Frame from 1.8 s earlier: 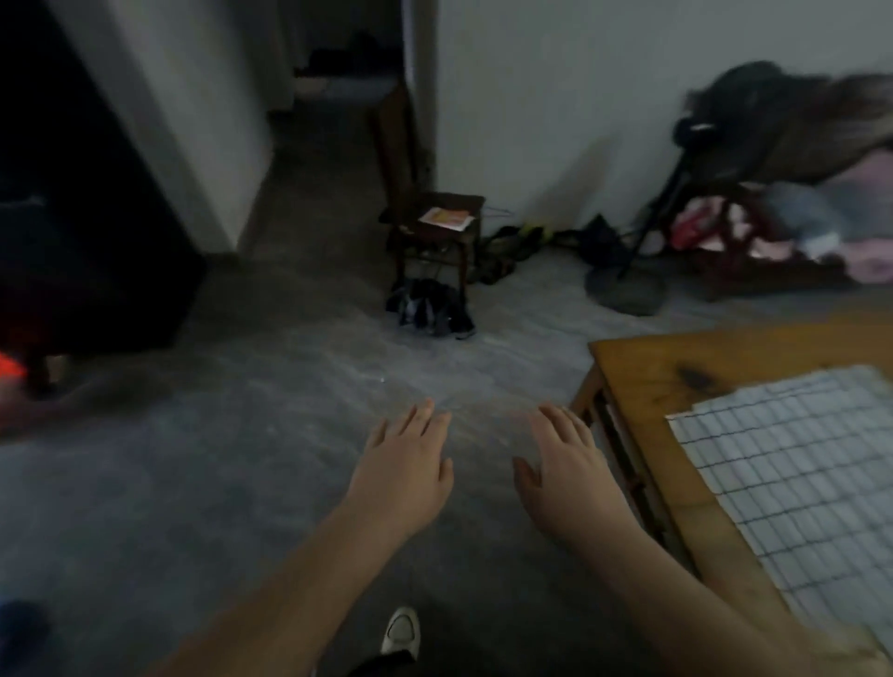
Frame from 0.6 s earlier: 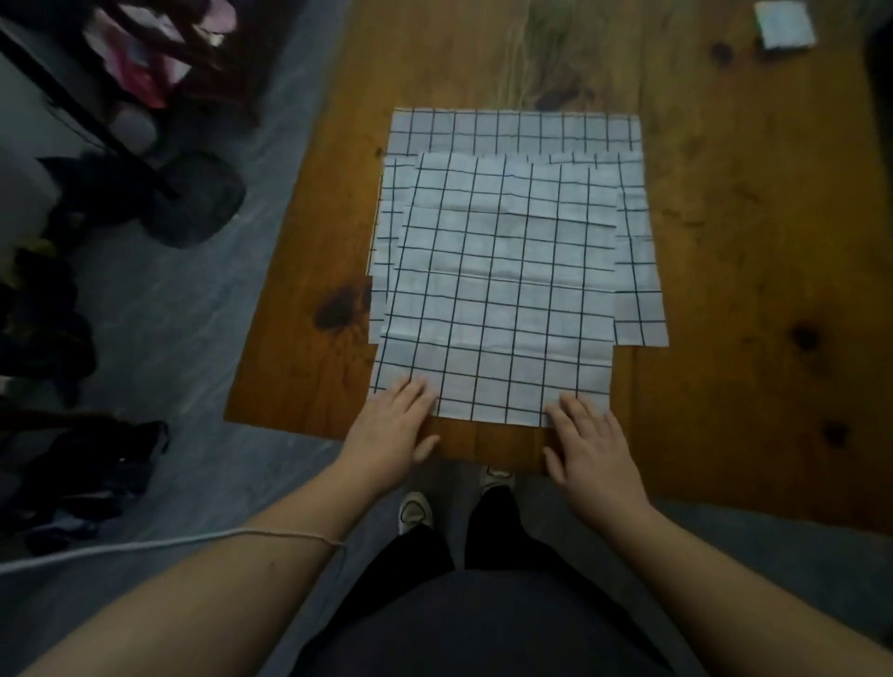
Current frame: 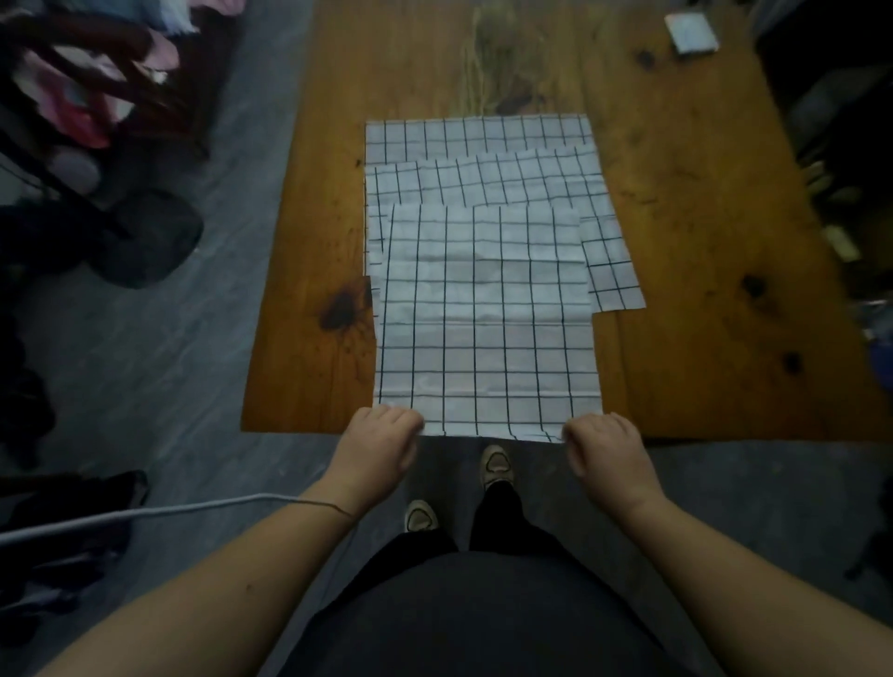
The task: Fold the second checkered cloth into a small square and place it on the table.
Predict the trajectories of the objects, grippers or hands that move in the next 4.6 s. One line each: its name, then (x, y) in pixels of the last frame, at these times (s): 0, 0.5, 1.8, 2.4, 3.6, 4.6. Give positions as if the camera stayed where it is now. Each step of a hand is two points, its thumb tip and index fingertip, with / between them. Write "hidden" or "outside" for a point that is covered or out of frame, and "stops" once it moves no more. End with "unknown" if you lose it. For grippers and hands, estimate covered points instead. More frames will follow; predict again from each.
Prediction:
white checkered cloth: (487, 318) (501, 308) (483, 302) (479, 300) stops
left hand: (413, 437)/(421, 431) (420, 301)/(430, 287) (395, 332)/(378, 331) (382, 347)/(375, 345) (466, 380)/(454, 335) (461, 348)/(460, 342)
right hand: (571, 446)/(563, 443) (619, 315)/(613, 308) (524, 349)/(512, 322) (520, 363)/(510, 333) (513, 374)/(513, 337) (504, 340)/(498, 335)

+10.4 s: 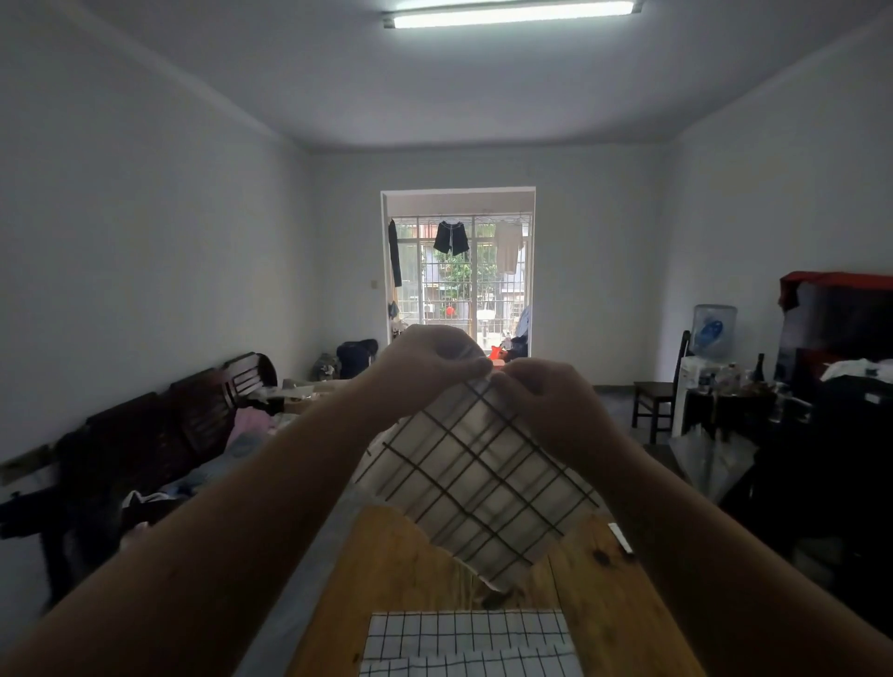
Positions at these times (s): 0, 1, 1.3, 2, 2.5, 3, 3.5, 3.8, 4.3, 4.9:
white checkered cloth: (474, 477) (454, 495) (437, 488) (486, 495) (487, 490) (489, 485) (479, 494) (480, 500) (465, 487) (459, 493)
left hand: (487, 362)/(479, 373) (468, 373)/(463, 384) (423, 379)/(421, 389) (430, 413)/(427, 428) (471, 434)/(475, 426) (479, 405)/(476, 413) (476, 405)/(477, 380) (472, 399)/(477, 403) (462, 386)/(457, 396) (476, 405)/(468, 411)
right hand: (494, 371)/(501, 404) (487, 401)/(493, 432) (504, 437)/(505, 457) (530, 422)/(531, 441) (505, 420)/(505, 436) (521, 418)/(506, 437) (489, 428)/(485, 447) (486, 417)/(477, 425) (493, 431)/(486, 447) (488, 434)/(475, 439)

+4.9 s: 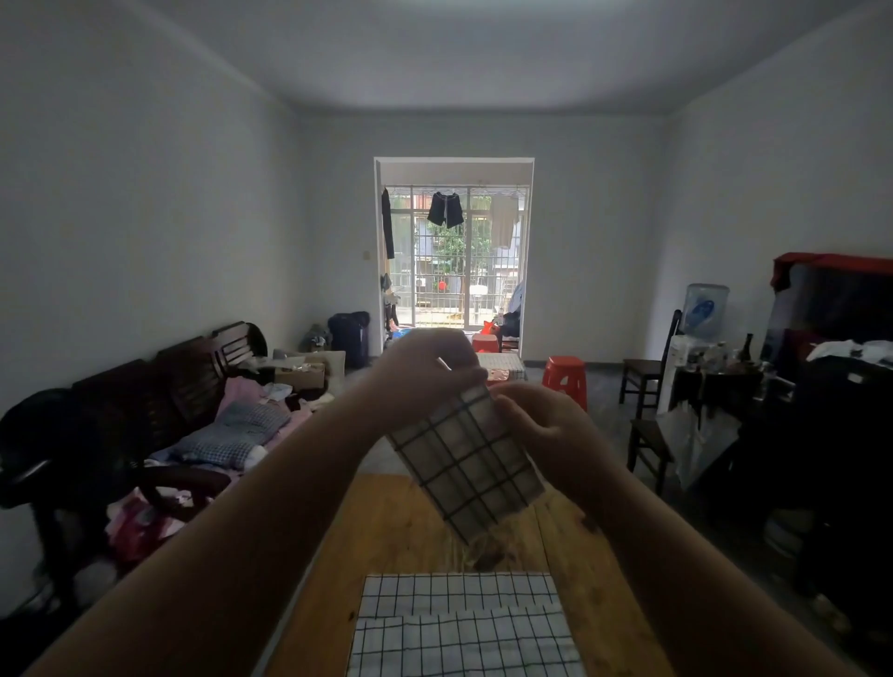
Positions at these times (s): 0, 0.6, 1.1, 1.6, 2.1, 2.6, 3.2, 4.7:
white checkered cloth: (465, 458) (452, 438) (488, 487) (498, 481) (489, 485) (492, 464) (476, 447) (463, 491)
left hand: (483, 370)/(476, 376) (439, 345)/(434, 353) (484, 374)/(481, 386) (441, 411)/(444, 426) (456, 420)/(453, 445) (451, 436)/(452, 435) (448, 421)/(445, 408) (471, 452)/(469, 455)
right hand: (495, 400)/(481, 405) (525, 451)/(512, 456) (486, 393)/(491, 413) (512, 391)/(500, 407) (499, 403)/(486, 418) (531, 384)/(510, 396) (514, 437)/(514, 418) (477, 454)/(476, 457)

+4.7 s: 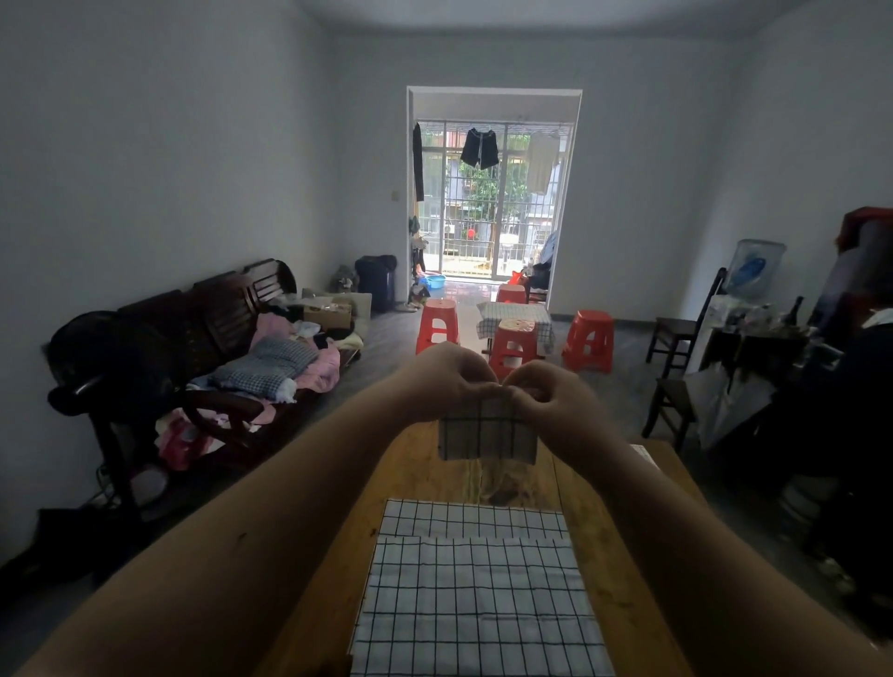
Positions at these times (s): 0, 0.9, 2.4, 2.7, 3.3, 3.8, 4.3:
white checkered cloth: (488, 423) (497, 438) (448, 432) (458, 464) outside hidden hidden
left hand: (499, 386)/(496, 390) (506, 389)/(503, 397) (440, 369)/(444, 376) (446, 403)/(451, 410) outside unknown
right hand: (505, 388)/(504, 391) (526, 386)/(525, 396) (491, 396)/(483, 404) (485, 456)/(487, 458) outside unknown

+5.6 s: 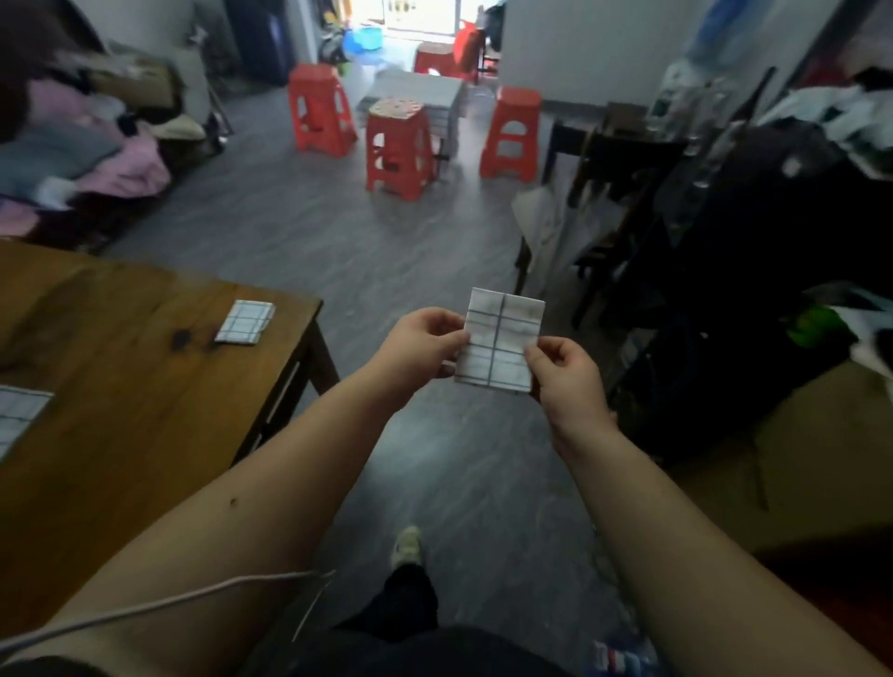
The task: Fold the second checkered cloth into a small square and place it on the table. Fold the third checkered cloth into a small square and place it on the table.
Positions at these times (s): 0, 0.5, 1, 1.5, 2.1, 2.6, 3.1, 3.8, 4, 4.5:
white checkered cloth: (500, 341) (423, 183) (387, 123) (252, 125) (78, 209) (68, 272) (105, 300) (106, 248) hidden hidden
left hand: (467, 335)/(468, 332) (399, 175)/(401, 173) (371, 120)/(371, 118) (241, 130)/(238, 130) (83, 232)/(75, 236) (94, 300)/(92, 309) (138, 325)/(136, 329) (176, 273)/(170, 295) (258, 259)/(266, 278) (491, 208)/(522, 237)
right hand: (524, 345)/(525, 347) (441, 180)/(441, 183) (402, 113)/(403, 114) (267, 113)/(266, 113) (82, 207)/(83, 207) (67, 290)/(57, 292) (101, 314)/(95, 314) (125, 270)/(117, 292) (199, 255)/(187, 278) (453, 239)/(465, 258)

